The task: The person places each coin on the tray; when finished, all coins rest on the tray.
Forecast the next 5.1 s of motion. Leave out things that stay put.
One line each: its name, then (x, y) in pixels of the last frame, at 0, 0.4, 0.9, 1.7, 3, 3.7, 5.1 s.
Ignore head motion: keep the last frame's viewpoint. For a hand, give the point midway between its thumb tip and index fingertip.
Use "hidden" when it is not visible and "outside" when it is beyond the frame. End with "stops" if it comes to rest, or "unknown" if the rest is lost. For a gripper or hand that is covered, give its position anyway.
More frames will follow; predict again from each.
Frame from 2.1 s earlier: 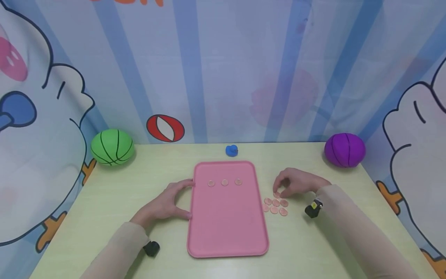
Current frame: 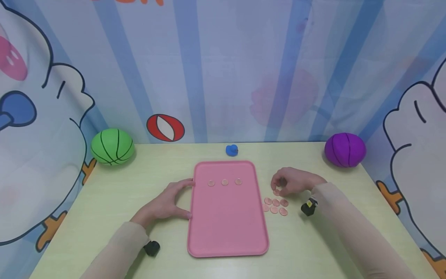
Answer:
pink coin: (276, 192) (276, 191) (275, 190) (274, 188) (265, 179) (235, 181) (213, 194)
right hand: (273, 189) (272, 187) (272, 186) (269, 184) (261, 176) (233, 179) (213, 189)

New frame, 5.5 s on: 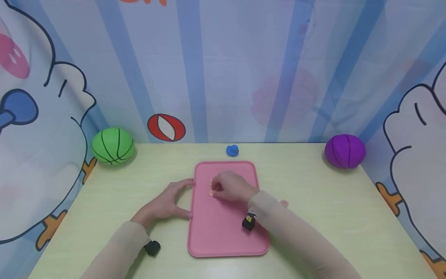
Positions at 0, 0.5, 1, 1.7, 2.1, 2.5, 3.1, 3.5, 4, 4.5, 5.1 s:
pink coin: (284, 203) (284, 203) (284, 203) (284, 203) (284, 203) (284, 204) (283, 202) (282, 201) (282, 199) (282, 196) (281, 194)
right hand: (213, 189) (212, 189) (214, 188) (243, 176) (260, 182) (275, 195) (278, 197) (277, 196) (278, 195) (277, 191) (277, 189)

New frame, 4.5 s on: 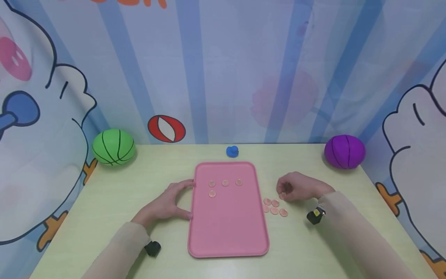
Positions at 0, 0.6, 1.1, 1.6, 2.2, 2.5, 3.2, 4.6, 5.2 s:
pink coin: (282, 196) (281, 194) (281, 192) (281, 192) (278, 191) (274, 187) (254, 182) (228, 193) (228, 194)
right hand: (277, 192) (277, 189) (276, 189) (276, 189) (273, 188) (268, 184) (250, 180) (226, 189) (226, 189)

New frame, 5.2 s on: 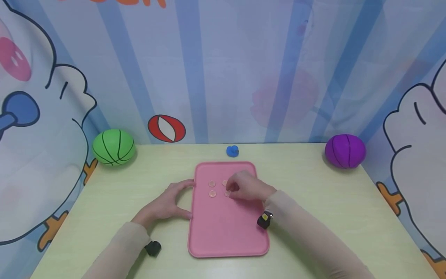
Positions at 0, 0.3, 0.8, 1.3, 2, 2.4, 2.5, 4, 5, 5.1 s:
right hand: (227, 188) (226, 188) (225, 189) (238, 181) (264, 191) (263, 195) (263, 196) (263, 192) (265, 188) (266, 188)

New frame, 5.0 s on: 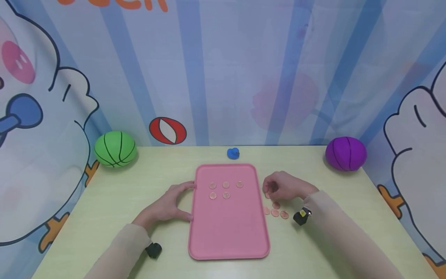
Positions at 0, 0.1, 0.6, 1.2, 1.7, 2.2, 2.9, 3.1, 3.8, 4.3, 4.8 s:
pink coin: (268, 195) (268, 195) (270, 194) (270, 194) (270, 193) (269, 190) (253, 186) (248, 189) (242, 194) stops
right hand: (266, 191) (267, 190) (266, 189) (266, 190) (265, 189) (263, 186) (249, 184) (244, 185) (239, 190) stops

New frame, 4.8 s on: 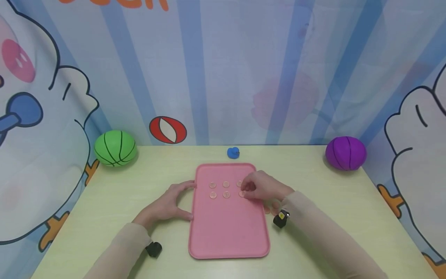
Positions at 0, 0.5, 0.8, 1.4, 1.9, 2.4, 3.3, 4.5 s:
right hand: (240, 189) (240, 189) (240, 189) (244, 185) (262, 191) (271, 198) (271, 197) (269, 194)

